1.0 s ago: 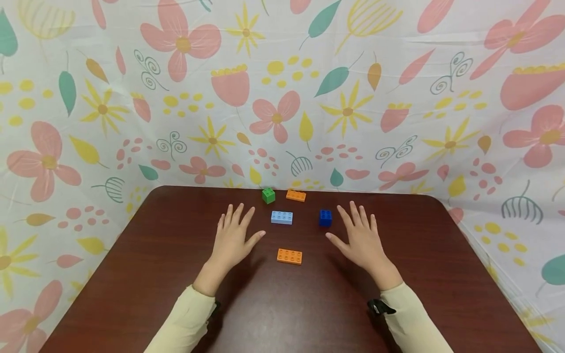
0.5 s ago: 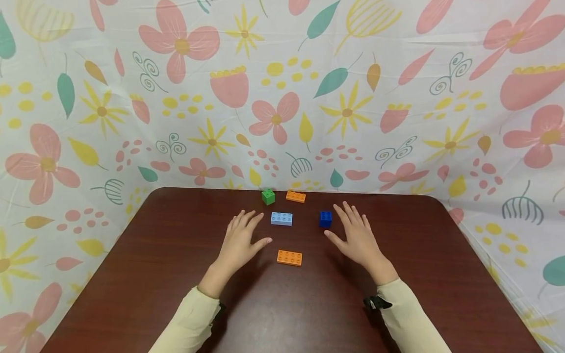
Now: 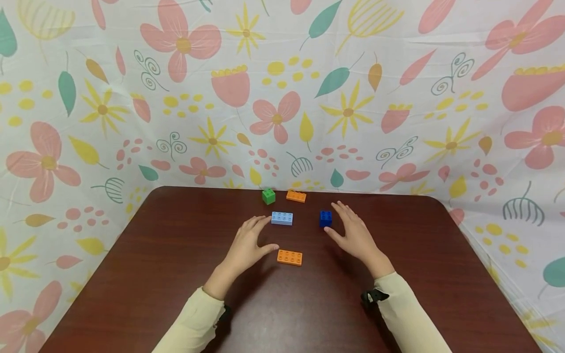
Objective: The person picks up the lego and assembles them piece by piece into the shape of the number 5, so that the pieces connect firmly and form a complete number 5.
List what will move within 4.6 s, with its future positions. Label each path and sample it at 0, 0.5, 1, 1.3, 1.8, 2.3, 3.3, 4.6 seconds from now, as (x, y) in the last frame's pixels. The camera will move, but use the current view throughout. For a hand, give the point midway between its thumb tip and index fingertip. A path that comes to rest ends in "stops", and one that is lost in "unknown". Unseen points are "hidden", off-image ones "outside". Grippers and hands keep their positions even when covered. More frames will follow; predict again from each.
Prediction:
dark blue square lego brick: (326, 218) (326, 218) (326, 218) (326, 218) (326, 218) (326, 217) (325, 218) (316, 228)
left hand: (284, 232) (288, 236) (292, 240) (291, 244) (293, 249) (293, 251) (292, 256) (292, 257)
right hand: (338, 217) (337, 216) (336, 214) (336, 214) (336, 215) (336, 216) (338, 218) (328, 226)

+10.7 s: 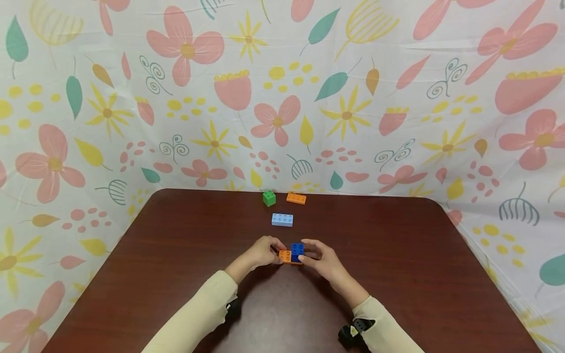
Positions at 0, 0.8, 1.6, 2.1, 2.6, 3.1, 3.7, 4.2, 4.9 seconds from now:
left hand: (293, 258) (292, 251) (286, 219) (286, 212) (289, 216) (290, 220) stops

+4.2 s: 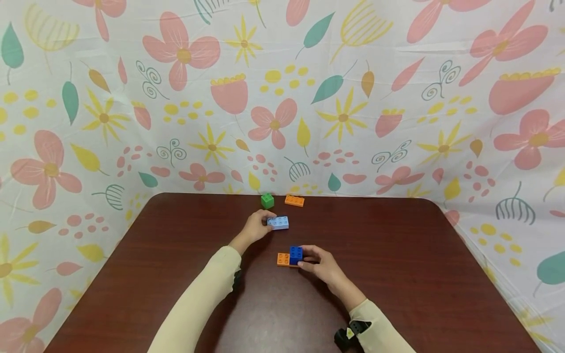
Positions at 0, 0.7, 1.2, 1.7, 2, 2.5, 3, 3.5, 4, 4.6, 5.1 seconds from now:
light blue long lego brick: (278, 224) (280, 225) (280, 228) (280, 233) (283, 238) (285, 246) (288, 249) stops
left hand: (284, 222) (286, 223) (286, 227) (286, 233) (289, 238) (292, 245) (295, 249) (298, 252) stops

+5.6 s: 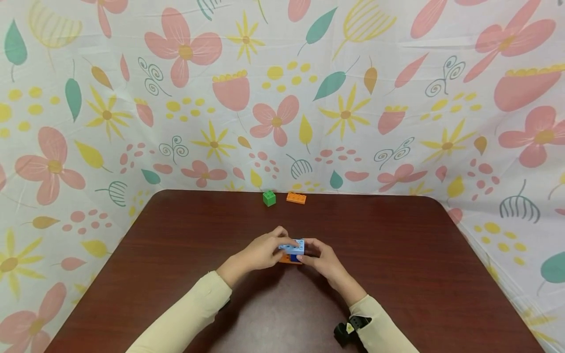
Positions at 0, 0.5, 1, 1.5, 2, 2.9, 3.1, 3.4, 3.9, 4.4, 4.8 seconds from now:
green square lego brick: (269, 198) (269, 198) (269, 198) (269, 198) (269, 198) (269, 199) (269, 201) (269, 203) (268, 202) (269, 205) (275, 208)
left hand: (301, 249) (301, 249) (298, 242) (285, 221) (274, 201) (278, 199) (278, 202) (278, 203) (276, 202) (277, 204) (283, 207)

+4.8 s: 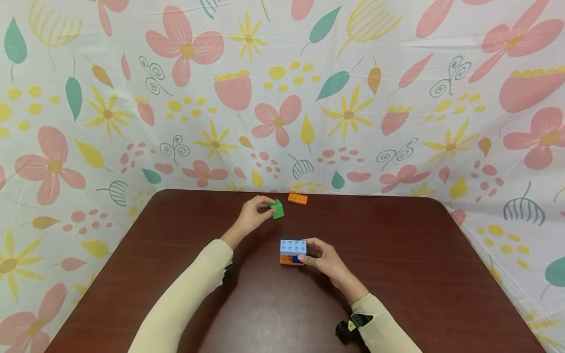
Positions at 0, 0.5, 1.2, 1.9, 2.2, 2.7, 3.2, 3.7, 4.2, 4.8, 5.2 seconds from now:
green square lego brick: (277, 209) (283, 215) (283, 226) (281, 238) (282, 239) (284, 240) stops
left hand: (285, 208) (290, 214) (290, 225) (288, 237) (289, 239) (290, 241) (293, 241) stops

